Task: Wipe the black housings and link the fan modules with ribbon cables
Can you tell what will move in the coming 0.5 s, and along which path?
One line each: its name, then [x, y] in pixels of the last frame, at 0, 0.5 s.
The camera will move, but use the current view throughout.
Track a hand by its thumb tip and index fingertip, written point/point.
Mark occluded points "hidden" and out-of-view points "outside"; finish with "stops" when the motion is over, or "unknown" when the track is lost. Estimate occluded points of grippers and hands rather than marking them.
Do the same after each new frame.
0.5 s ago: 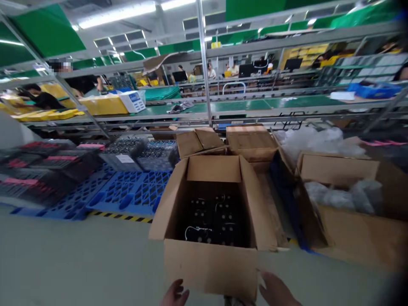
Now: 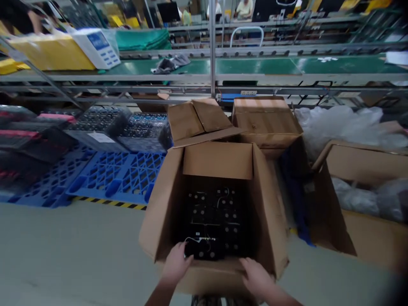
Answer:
left hand: [190, 257]/[187, 245] [193, 251]/[196, 235]
right hand: [248, 278]/[241, 263] [225, 259]/[224, 243]

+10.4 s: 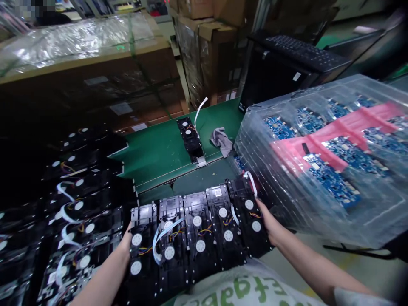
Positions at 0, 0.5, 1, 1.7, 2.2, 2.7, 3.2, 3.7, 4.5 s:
row of black fan modules: [198, 235] [194, 217] [192, 218] [190, 225] [191, 222] [197, 224] [188, 233] [183, 222] [181, 219]
black fan module with QR label: [224, 224] [217, 208] [213, 207] [206, 191] [203, 190] [205, 188] [193, 194] [176, 192] [173, 192]
white and blue ribbon cable: [251, 183] [236, 167] [230, 164] [203, 155] [196, 155] [196, 156] [180, 159] [151, 168] [149, 167]
right hand: [252, 200]/[240, 206] [248, 180]/[235, 188] [245, 192]/[244, 184] [222, 182]/[215, 164] [219, 177]/[211, 161] [221, 174]/[210, 161] [206, 178]/[194, 164] [184, 173]/[169, 165] [173, 178]/[170, 162]

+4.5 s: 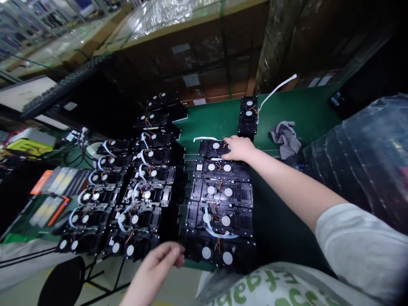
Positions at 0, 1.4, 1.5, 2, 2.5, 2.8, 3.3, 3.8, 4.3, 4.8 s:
white and blue ribbon cable: [205, 139] [205, 131] [206, 131] [208, 140] [210, 144] [211, 144] stops
white and blue ribbon cable: hidden [214, 152] [214, 152] [213, 157] [210, 170] [222, 175] stops
left hand: [182, 245]/[185, 251] [208, 142]/[207, 139] [209, 142]/[209, 139] [212, 151]/[212, 150] [213, 154]/[214, 154] [213, 154]/[213, 155] [212, 155]/[213, 156] [212, 154]/[213, 155] [210, 154]/[212, 155] [209, 156]/[210, 159]
right hand: [223, 157]/[224, 140] [219, 142]/[222, 138] [218, 139]/[222, 135] [214, 153]/[214, 152] [208, 172]/[206, 172] [233, 170]/[230, 163] [239, 162]/[238, 162] [240, 162]/[241, 160] [240, 162]/[241, 160] [239, 163]/[240, 163]

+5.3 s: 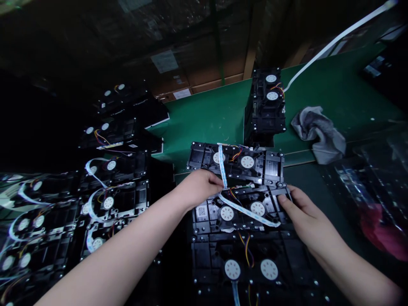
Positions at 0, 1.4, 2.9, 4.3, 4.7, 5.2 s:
white and blue ribbon cable: [222, 167] [224, 166] [225, 166] [228, 163] [230, 162] [220, 153]
white and blue ribbon cable: [249, 213] [230, 202] [239, 204] [249, 209] stops
left hand: [222, 189]/[227, 191] [223, 192]/[222, 190] [226, 190]/[225, 188] [232, 186]/[226, 189] [233, 185]/[226, 189] [219, 215]/[218, 207]
right hand: [280, 195]/[275, 186] [236, 208]/[230, 196] [239, 217]/[233, 196] [256, 223]/[244, 198] [255, 219]/[243, 197] [280, 231]/[273, 207]

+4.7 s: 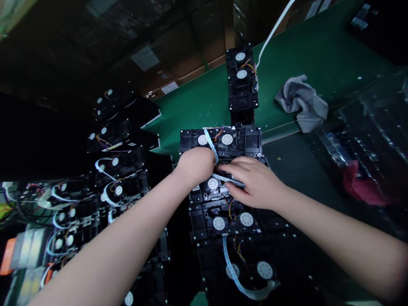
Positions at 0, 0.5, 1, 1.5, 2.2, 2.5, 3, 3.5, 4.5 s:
black fan module with QR label: [226, 183] [226, 183] [228, 179] [217, 167] stops
white and blue ribbon cable: [211, 144] [200, 138] stops
white and blue ribbon cable: [227, 179] [229, 180] [229, 180] [229, 180] [223, 166] [217, 164] [209, 175] [205, 175] [209, 175]
left hand: [213, 163]/[210, 168] [198, 185]/[200, 181] [195, 197]/[193, 190] [187, 184]/[187, 179] [225, 197]/[225, 189] [233, 180]/[234, 184] [221, 194]/[220, 199] [215, 197]/[218, 195] [218, 197]/[220, 198]
right hand: [228, 185]/[219, 170] [248, 191]/[242, 173] [254, 188]/[267, 163] [241, 171]/[245, 147] [239, 181]/[249, 185] [237, 182]/[242, 186] [243, 200]/[238, 193] [229, 203]/[225, 196] [228, 270]/[219, 256]

